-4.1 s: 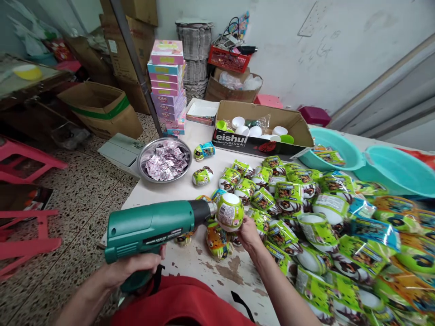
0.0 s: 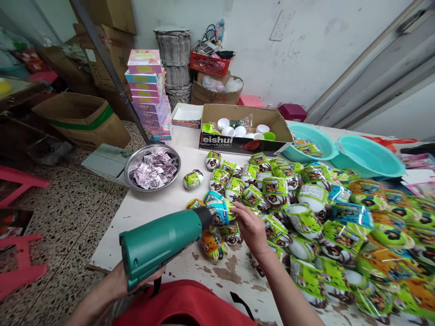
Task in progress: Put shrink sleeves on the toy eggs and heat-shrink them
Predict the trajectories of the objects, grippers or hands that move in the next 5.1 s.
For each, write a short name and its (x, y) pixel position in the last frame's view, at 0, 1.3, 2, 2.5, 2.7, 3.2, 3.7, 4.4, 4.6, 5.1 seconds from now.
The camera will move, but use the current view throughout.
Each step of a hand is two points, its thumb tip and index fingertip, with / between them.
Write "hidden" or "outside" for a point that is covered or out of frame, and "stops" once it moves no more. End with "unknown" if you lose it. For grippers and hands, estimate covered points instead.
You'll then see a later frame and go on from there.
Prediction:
green heat gun: (162, 243) (113, 243) (152, 217) (197, 173) (197, 172) (184, 177) (172, 198) (166, 219) (167, 215) (176, 207)
blue-sleeved toy egg: (219, 209) (183, 201) (178, 190) stops
green-sleeved white toy egg: (235, 188) (235, 188) (235, 188) (235, 188) (236, 185) (221, 181) (218, 188) (222, 195) (220, 195) (218, 181)
left hand: (163, 267)/(163, 261) (129, 259)/(131, 258) (161, 235)/(160, 238) (203, 192)/(201, 187) (203, 190)/(200, 186) (193, 191)/(192, 191) (178, 214)/(178, 216) (170, 238)/(171, 244) (173, 235)/(175, 239) (182, 222)/(178, 229)
right hand: (238, 215)/(230, 210) (199, 201)/(194, 198) (221, 219)/(217, 214) (234, 202)/(234, 199) (223, 190)/(227, 190) (226, 184)/(225, 182) (232, 185)/(227, 186) (224, 201)/(227, 198) (228, 200)/(232, 198) (226, 185)/(230, 185)

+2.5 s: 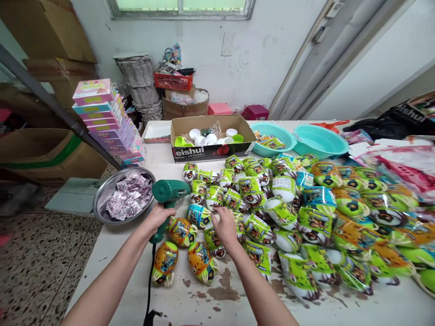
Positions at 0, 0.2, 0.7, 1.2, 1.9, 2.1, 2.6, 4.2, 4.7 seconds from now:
green heat gun: (169, 193) (169, 191) (155, 200) (140, 228) (133, 257) (135, 251) (146, 237) (159, 229) (146, 228)
green-sleeved white toy egg: (215, 197) (215, 193) (200, 192) (196, 201) (200, 208) (198, 210) (195, 195) (184, 186) (184, 186)
green-sleeved white toy egg: (207, 177) (207, 177) (207, 177) (207, 177) (207, 177) (207, 177) (207, 177) (200, 190) (208, 193)
left hand: (177, 211)/(175, 207) (177, 210)/(175, 206) (166, 214)/(165, 214) (147, 246)/(149, 248) (138, 280)/(140, 286) (142, 274)/(147, 278) (154, 254)/(150, 264) (167, 245)/(165, 245) (159, 246)/(163, 246)
right hand: (213, 213)/(212, 209) (202, 202)/(206, 202) (204, 195)/(203, 193) (206, 197)/(201, 199) (202, 215)/(205, 210) (204, 213)/(209, 209) (202, 197)/(207, 196) (213, 197)/(217, 195) (214, 204)/(216, 203)

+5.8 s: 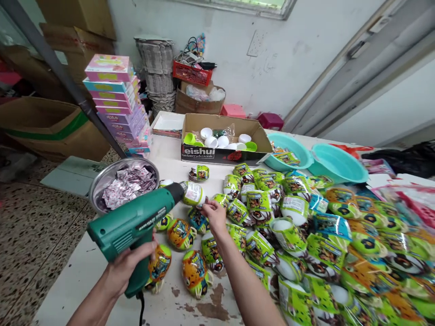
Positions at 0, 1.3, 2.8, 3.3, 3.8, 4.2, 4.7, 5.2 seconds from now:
green heat gun: (133, 225) (175, 215) (177, 212) (183, 282) (191, 264) (197, 252) (174, 262) (134, 280)
green-sleeved white toy egg: (193, 193) (166, 171) stops
green-sleeved white toy egg: (219, 201) (215, 204) (211, 188) (216, 193) stops
green-sleeved white toy egg: hidden hidden (235, 241) (235, 241) (235, 241) (233, 238) (246, 256) (232, 251)
left hand: (157, 241)/(155, 247) (180, 239)/(177, 242) (185, 238)/(183, 240) (183, 317)/(172, 316) unknown
right hand: (202, 201)/(205, 200) (227, 208)/(224, 206) (225, 198)/(228, 195) (241, 273)/(240, 266) (240, 262)/(247, 260) (243, 252)/(243, 249) (271, 264)/(263, 255) (240, 271)/(243, 261)

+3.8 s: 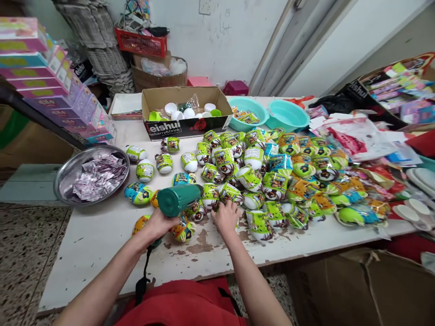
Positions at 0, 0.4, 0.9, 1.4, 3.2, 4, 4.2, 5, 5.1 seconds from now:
green heat gun: (166, 215) (171, 206) (145, 213) (110, 233) (175, 213) (178, 220) (173, 229) (121, 244) (118, 246)
green-sleeved white toy egg: (211, 195) (207, 194) (211, 198) (201, 199) (212, 181) stops
green-sleeved white toy egg: hidden hidden hidden hidden (208, 189) (213, 191) (213, 186) (195, 208) (199, 195)
right hand: (215, 209)/(221, 206) (216, 201)/(216, 199) (229, 196)/(223, 193) (208, 210)/(212, 203) (214, 193)/(216, 189) (222, 188)/(218, 183) (221, 191)/(221, 186) (204, 213)/(202, 209) (203, 208)/(201, 204)

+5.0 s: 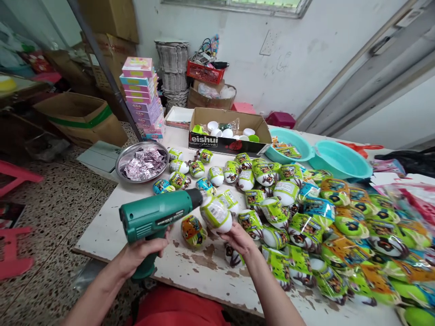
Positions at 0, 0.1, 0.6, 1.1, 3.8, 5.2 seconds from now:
green heat gun: (156, 216) (152, 217) (155, 207) (206, 204) (179, 200) (184, 208)
green-sleeved white toy egg: (228, 200) (228, 200) (228, 200) (228, 200) (219, 179) (211, 173)
green-sleeved white toy egg: (216, 214) (221, 202) (204, 177) (197, 175) stops
green-sleeved white toy egg: (250, 223) (250, 223) (250, 223) (250, 223) (250, 223) (228, 197)
left hand: (167, 241)/(169, 239) (160, 245)/(164, 241) (165, 225)/(165, 230) (203, 221)/(201, 221) (183, 220)/(184, 218) (190, 225)/(189, 229)
right hand: (221, 224)/(219, 221) (220, 220)/(219, 216) (210, 197)/(212, 194) (241, 213)/(243, 210) (223, 193)/(223, 193) (231, 203)/(234, 190)

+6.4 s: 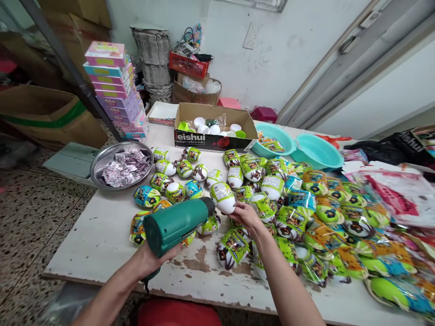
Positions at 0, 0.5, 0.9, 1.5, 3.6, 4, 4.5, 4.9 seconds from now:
green heat gun: (175, 225) (153, 238) (141, 225) (137, 214) (186, 275) (178, 257) (170, 258) (158, 246)
green-sleeved white toy egg: (222, 197) (213, 210) (216, 209) (204, 199) (185, 172) stops
green-sleeved white toy egg: (233, 247) (233, 247) (233, 247) (233, 247) (237, 256) (235, 260) (236, 251) (220, 257)
left hand: (179, 247)/(176, 246) (155, 266)/(155, 261) (147, 256)/(154, 247) (146, 238)/(149, 237) (188, 312)/(179, 306) (176, 292)/(170, 296) (168, 298)/(166, 301) (155, 287)/(156, 285)
right hand: (229, 208)/(230, 205) (231, 207)/(224, 205) (229, 208)/(229, 204) (214, 203)/(217, 199) (246, 274)/(247, 265) (256, 266)/(251, 257) (236, 258)/(237, 248) (234, 257)/(234, 251)

